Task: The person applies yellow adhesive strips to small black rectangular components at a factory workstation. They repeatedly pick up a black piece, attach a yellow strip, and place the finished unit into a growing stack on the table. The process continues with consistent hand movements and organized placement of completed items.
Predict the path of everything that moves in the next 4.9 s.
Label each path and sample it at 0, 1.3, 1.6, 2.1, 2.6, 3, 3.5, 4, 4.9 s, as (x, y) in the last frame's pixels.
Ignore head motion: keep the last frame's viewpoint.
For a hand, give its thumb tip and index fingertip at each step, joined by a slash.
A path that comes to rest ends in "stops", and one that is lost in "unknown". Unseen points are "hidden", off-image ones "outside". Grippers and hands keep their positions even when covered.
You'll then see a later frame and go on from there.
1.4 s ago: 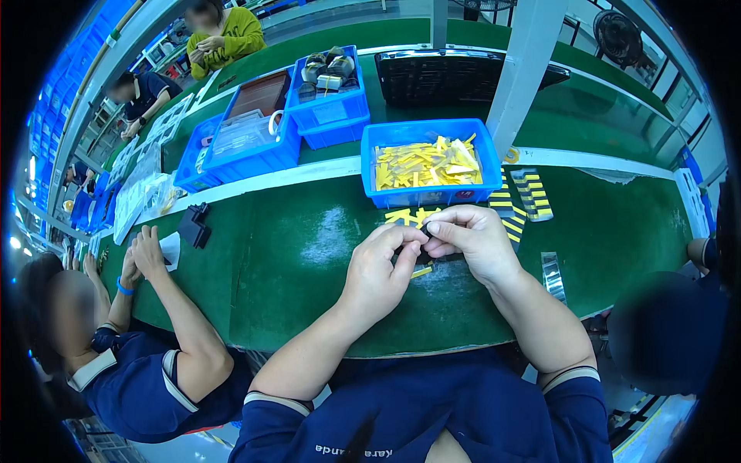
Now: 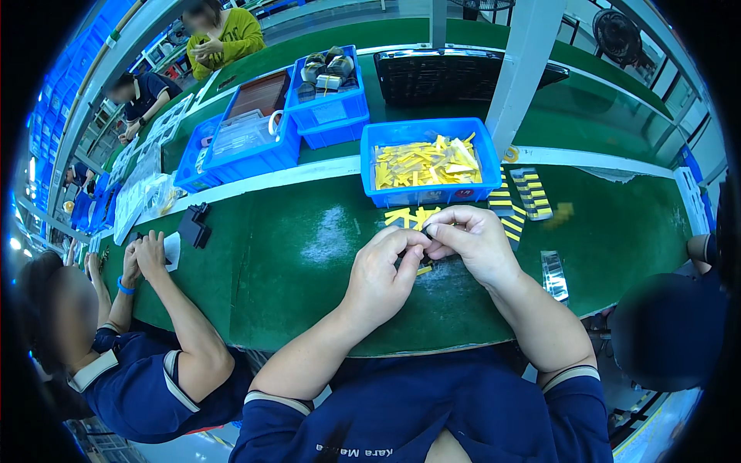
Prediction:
left hand: (418, 248)/(423, 240) (411, 243)/(406, 242) (409, 242)/(405, 240) (412, 245)/(408, 244) (415, 246)/(410, 247) (408, 243)/(401, 245) (418, 241)/(412, 233) (417, 239)/(414, 231) (420, 243)/(422, 236)

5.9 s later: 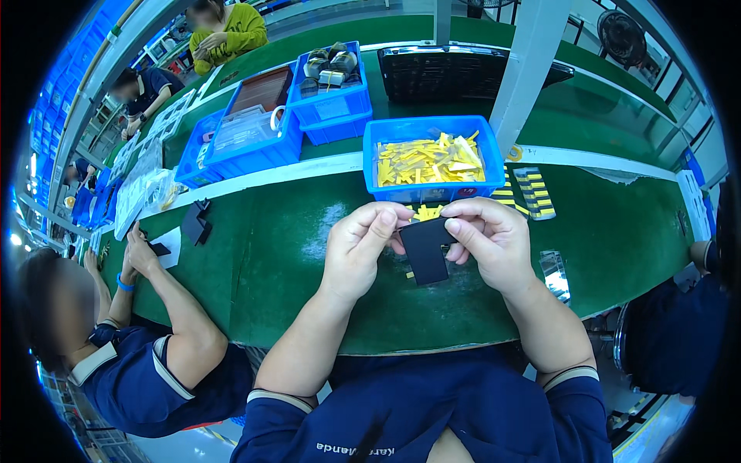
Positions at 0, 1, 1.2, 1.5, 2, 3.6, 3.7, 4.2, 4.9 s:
left hand: (391, 214)/(407, 212) (392, 223)/(402, 223) (392, 224)/(400, 226) (392, 226)/(400, 229) (392, 225)/(398, 234) (401, 234)/(400, 227) (403, 237)/(403, 227) (403, 240)/(403, 227) (415, 245)/(412, 239)
right hand: (450, 225)/(444, 214) (453, 227)/(446, 214) (452, 230)/(446, 215) (451, 230)/(444, 216) (452, 226)/(443, 214) (445, 226)/(443, 199) (445, 225)/(443, 197) (439, 232)/(438, 202) (430, 242)/(427, 213)

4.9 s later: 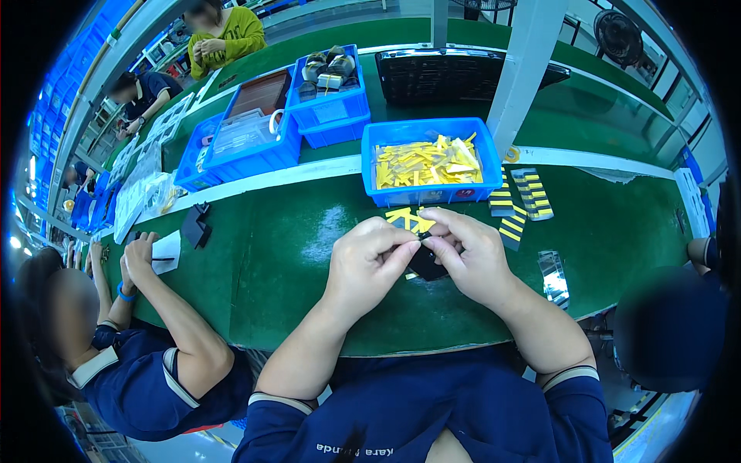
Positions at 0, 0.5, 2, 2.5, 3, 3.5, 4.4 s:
right hand: (428, 243)/(425, 214) (426, 246)/(425, 231) (428, 238)/(424, 230) (429, 230)/(425, 227) (431, 231)/(427, 227) (433, 234)/(432, 227) (434, 235)/(434, 228)

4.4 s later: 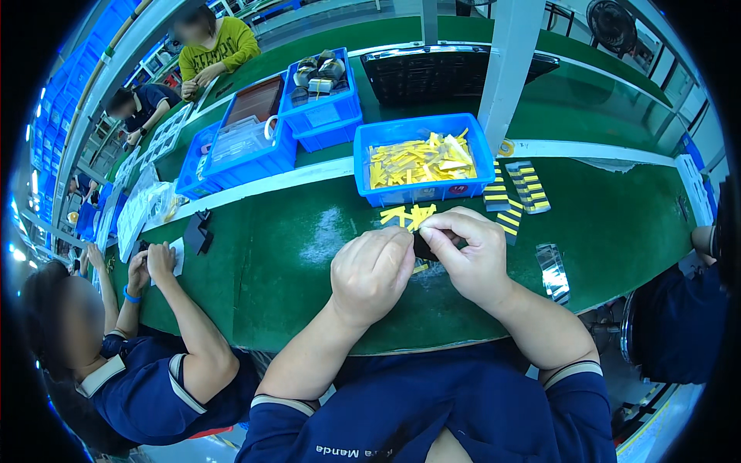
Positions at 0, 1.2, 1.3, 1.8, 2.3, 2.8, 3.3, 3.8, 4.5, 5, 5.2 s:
left hand: (407, 244)/(406, 238) (406, 238)/(407, 234) (411, 238)/(411, 231) (413, 238)/(412, 229) (415, 237)/(415, 224) (406, 234)/(405, 227) (403, 242)/(405, 231) (413, 245)/(409, 229) (408, 246)/(407, 236) stops

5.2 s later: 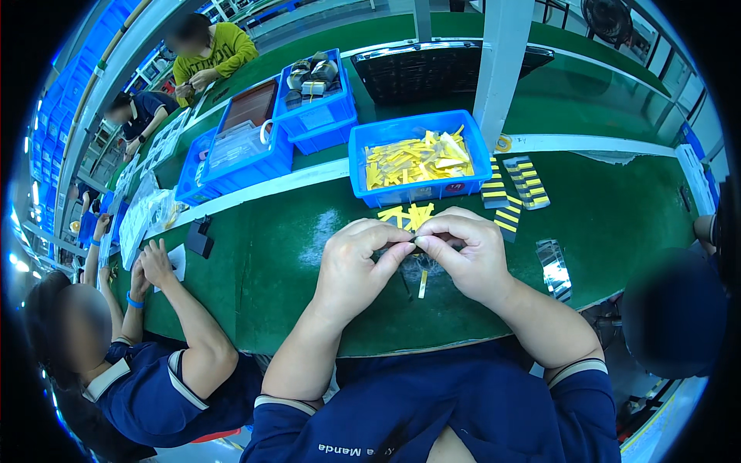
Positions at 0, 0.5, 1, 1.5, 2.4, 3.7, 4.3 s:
black flat L-shaped component: (416, 247) (414, 248) (419, 248) (419, 249) (426, 250) (431, 254) (418, 249)
left hand: (409, 249)/(405, 237) (403, 250)/(401, 240) (417, 248)/(411, 237) (413, 249)/(410, 237) (411, 256)/(403, 249) (398, 263)/(410, 252) (410, 249)/(407, 237)
right hand: (423, 241)/(421, 234) (424, 242)/(422, 235) (427, 239)/(427, 231) (429, 241)/(428, 232) (443, 245)/(440, 233) (446, 243)/(441, 233) (423, 239)/(417, 228)

